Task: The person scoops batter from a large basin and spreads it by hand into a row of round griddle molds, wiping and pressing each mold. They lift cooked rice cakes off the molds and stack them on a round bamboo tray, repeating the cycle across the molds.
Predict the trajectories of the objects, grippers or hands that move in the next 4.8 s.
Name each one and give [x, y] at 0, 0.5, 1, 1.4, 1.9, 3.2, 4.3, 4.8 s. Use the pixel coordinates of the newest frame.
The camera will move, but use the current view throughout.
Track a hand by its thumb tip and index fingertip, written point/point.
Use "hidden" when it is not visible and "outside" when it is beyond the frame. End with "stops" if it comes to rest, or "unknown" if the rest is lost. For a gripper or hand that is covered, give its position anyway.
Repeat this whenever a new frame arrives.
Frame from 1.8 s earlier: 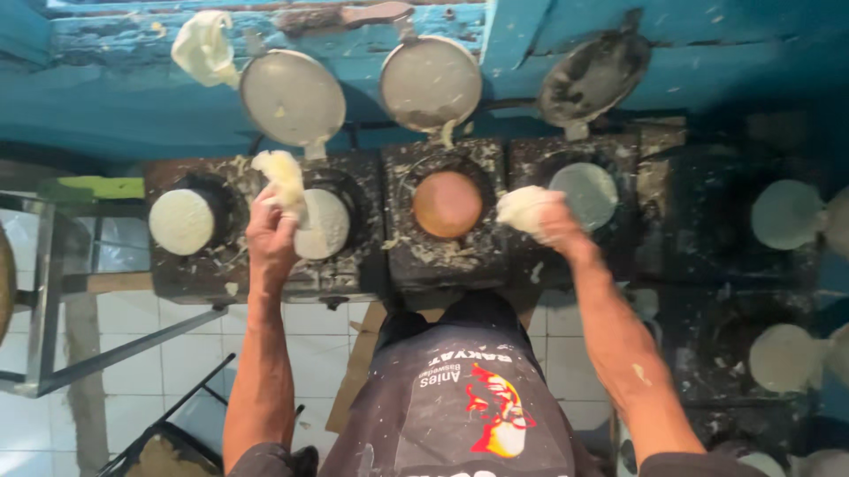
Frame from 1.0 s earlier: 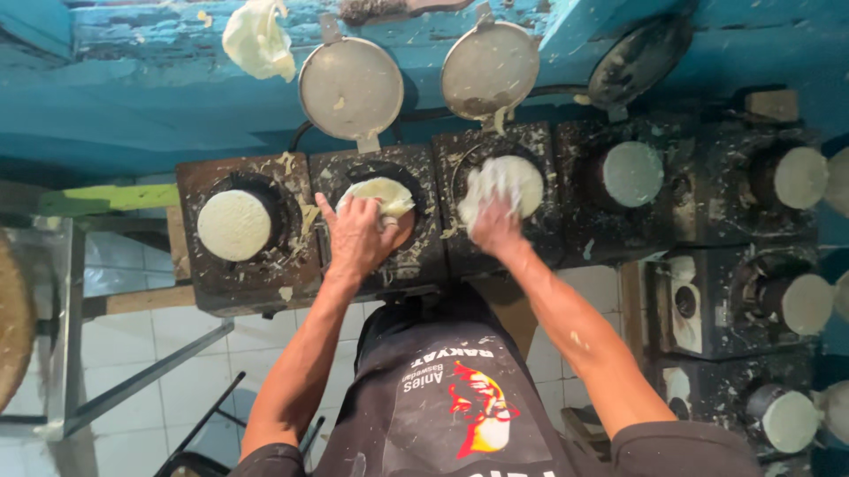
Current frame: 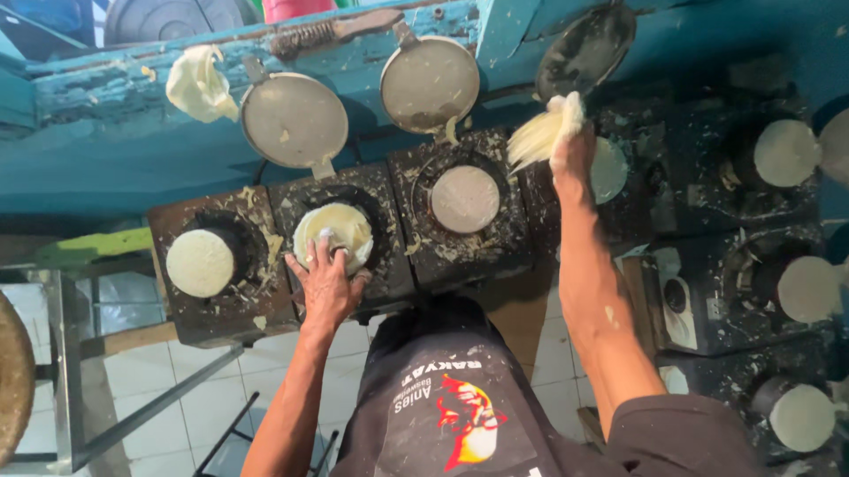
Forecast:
sticky lump of dough: [548, 130] [521, 185] [347, 228] [360, 237] [361, 227] [332, 197] [227, 282] [212, 305]
small stack of thin rice cakes: [333, 236] [335, 227] [186, 232] [212, 253] [208, 253] [209, 253] outside outside
left hand: [364, 279]/[344, 255] [342, 257]/[329, 243] [203, 261]/[186, 240] [219, 301]/[209, 272] [226, 303]/[208, 274] [225, 301]/[210, 270] outside outside
right hand: [561, 107]/[533, 109] [536, 149]/[498, 168] [340, 235]/[327, 222] [339, 248]/[337, 217] [337, 235]/[348, 206] [341, 176]/[325, 182] [223, 249]/[202, 256] [204, 278]/[200, 277]

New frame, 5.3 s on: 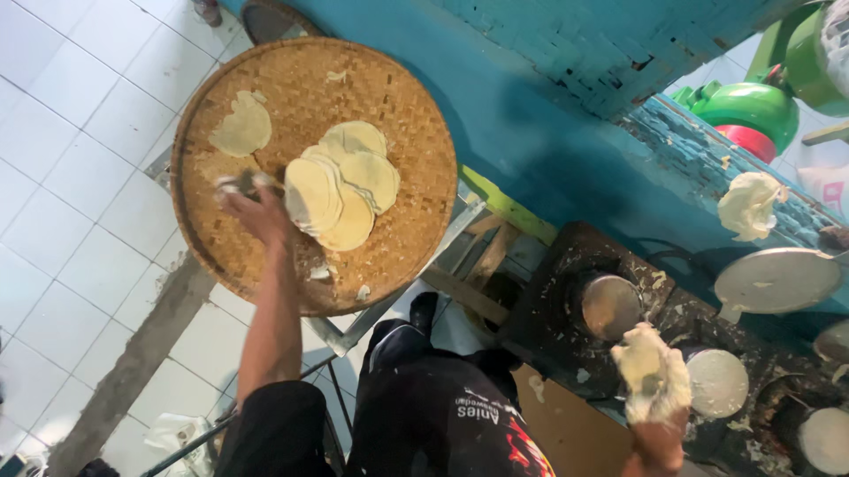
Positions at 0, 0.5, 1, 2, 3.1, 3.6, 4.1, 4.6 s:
sticky lump of dough: [650, 372] [650, 400] [656, 350] [564, 408] outside [582, 290] [588, 320] [630, 305]
torn rice cake piece: [241, 126] [256, 108] [279, 228] outside hidden hidden hidden hidden
left hand: [261, 170]/[229, 177] [255, 120]/[215, 99] [248, 234]/[253, 225] outside outside [530, 336]/[533, 317] [524, 313]/[541, 304] [533, 301]/[546, 300]
right hand: [685, 352]/[656, 327] [673, 375]/[627, 354] [654, 316]/[617, 305] [564, 374]/[529, 388] [675, 467]/[636, 450] [574, 316]/[572, 299] [584, 315]/[586, 288] [643, 303]/[619, 284]

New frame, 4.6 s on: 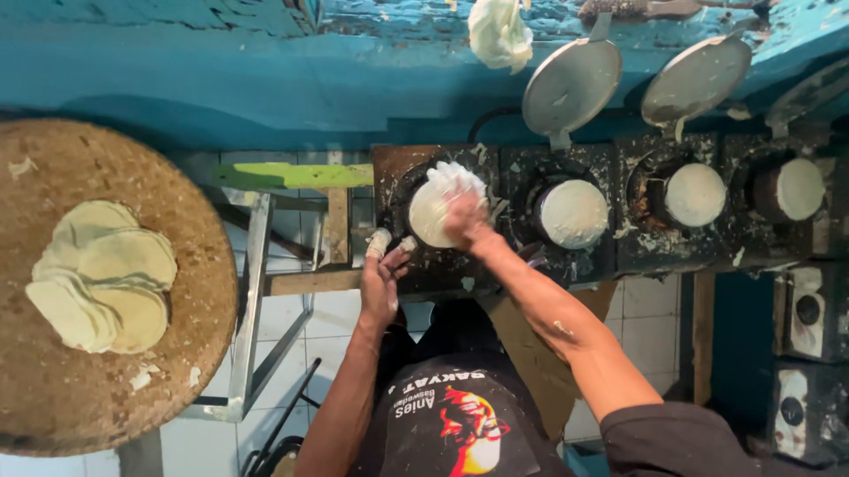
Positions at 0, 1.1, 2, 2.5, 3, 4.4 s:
sticky lump of dough: [454, 189] [574, 256] [472, 299] [444, 425] [477, 464] [588, 450]
crumpled wad of dough scraps: [500, 32] [496, 28] outside outside hidden hidden
left hand: [373, 244]/[392, 231] [497, 80]/[515, 43] outside outside outside [449, 358]/[451, 350]
right hand: [460, 182]/[436, 176] [579, 225]/[548, 233] [465, 279]/[441, 297] [429, 411]/[429, 428] [458, 463]/[439, 458] [610, 446]/[586, 416]

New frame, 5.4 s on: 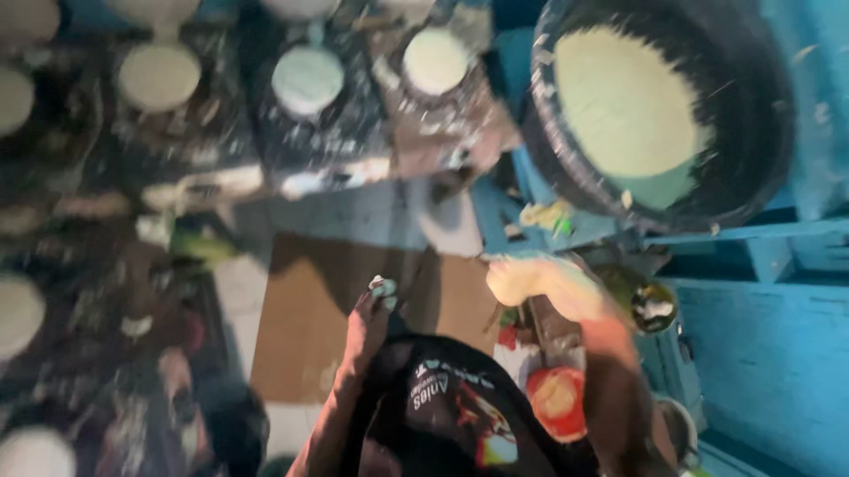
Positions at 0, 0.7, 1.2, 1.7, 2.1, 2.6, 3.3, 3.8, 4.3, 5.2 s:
sticky lump of dough: [541, 282] [608, 147] [606, 145] [681, 168] outside [704, 141] [735, 145] [624, 148] [451, 79] [462, 55]
thin round rice cake: [436, 60] [436, 60] [436, 60] [436, 60] [436, 60] [436, 60] [441, 66] [446, 39] outside [312, 70]
left hand: [391, 301]/[387, 286] [611, 115]/[617, 100] [598, 138]/[600, 121] [607, 114]/[620, 101] [474, 103]/[474, 88] [408, 36]/[405, 30] [406, 110]/[423, 82] [429, 33]/[431, 27] [322, 45]/[318, 28] [336, 97]/[321, 88]
right hand: [560, 272]/[531, 257] [589, 154]/[603, 137] [593, 152]/[598, 147] [666, 164]/[655, 166] outside [744, 131]/[703, 128] [783, 151]/[751, 124] [654, 129]/[621, 129] [443, 82]/[433, 67] [445, 92]/[451, 93]

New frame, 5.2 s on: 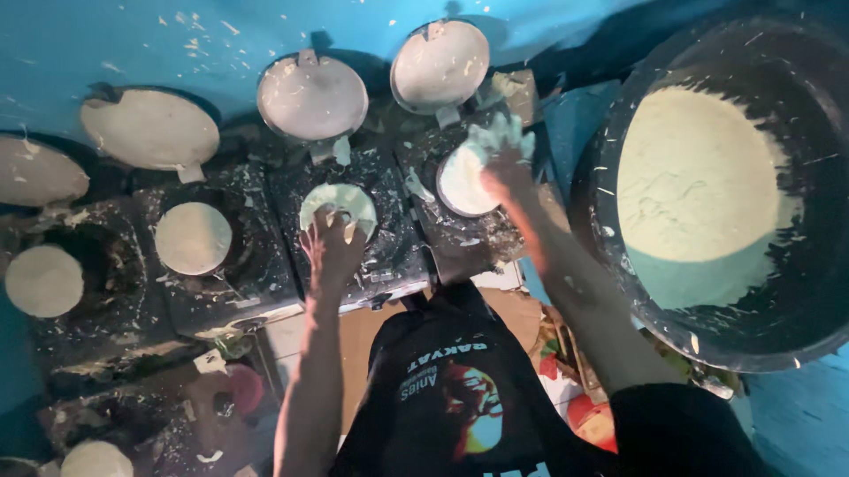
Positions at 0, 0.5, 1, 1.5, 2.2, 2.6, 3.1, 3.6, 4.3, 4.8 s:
sticky lump of dough: [499, 143] [569, 115] [549, 147] [470, 240] [333, 217] [356, 206] [371, 182] [429, 153] [406, 235] [240, 216]
thin round rice cake: [337, 212] [337, 217] [339, 212] [318, 215] [167, 240] [186, 235] [180, 234] [177, 233] [163, 225] outside
left hand: [365, 227]/[347, 213] [386, 206]/[340, 199] [361, 205]/[325, 203] [314, 212]/[305, 205] [203, 256]/[192, 233] [229, 265]/[211, 242] [228, 232]/[206, 226] [213, 220]/[190, 217] [183, 239]/[172, 220] outside
right hand: [481, 187]/[487, 183] [565, 119]/[553, 103] [562, 133]/[540, 127] [482, 199]/[456, 212] [297, 232]/[312, 204] [331, 215]/[351, 194] [327, 195]/[352, 179] [412, 152]/[438, 148] [416, 182]/[381, 200] [219, 212]/[228, 212]

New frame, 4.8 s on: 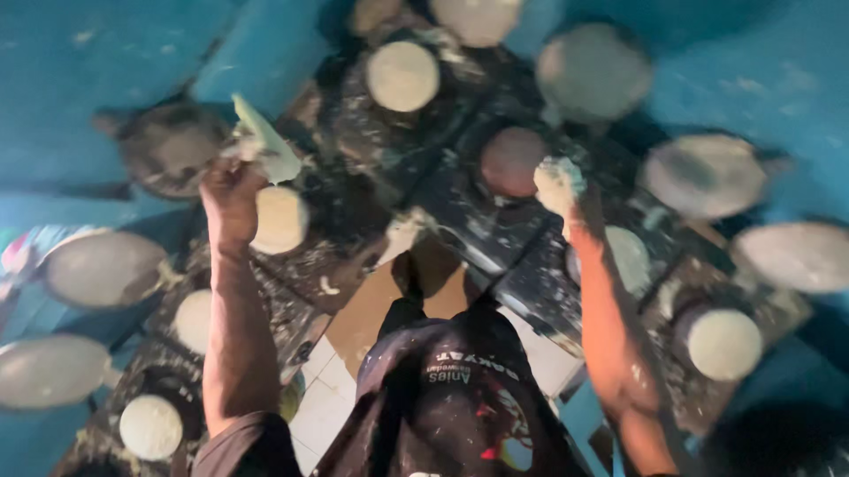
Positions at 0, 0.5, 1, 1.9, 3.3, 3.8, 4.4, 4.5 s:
sticky lump of dough: [558, 184] [530, 150] [519, 166] [573, 173] [439, 104] [432, 69] [439, 62] [426, 66]
thin round rice cake: [265, 140] [259, 216] [267, 219] [274, 203] [274, 203] hidden hidden hidden
thin round rice cake: [402, 76] [402, 76] [402, 76] [402, 76] [257, 158] [289, 229] [286, 223] [286, 222]
left hand: [263, 164]/[256, 144] [275, 244]/[261, 217] [286, 258]/[274, 241] [341, 180]/[341, 162] [260, 189]/[248, 162] [310, 260]/[294, 243] [305, 247]/[293, 229] [309, 248]/[294, 229]
right hand: [558, 169]/[548, 170] [501, 166]/[515, 161] [499, 174]/[508, 159] [584, 160]/[589, 154] [430, 105]/[425, 99] [412, 105]/[423, 90] [424, 84]/[439, 70] [411, 90]/[420, 74]

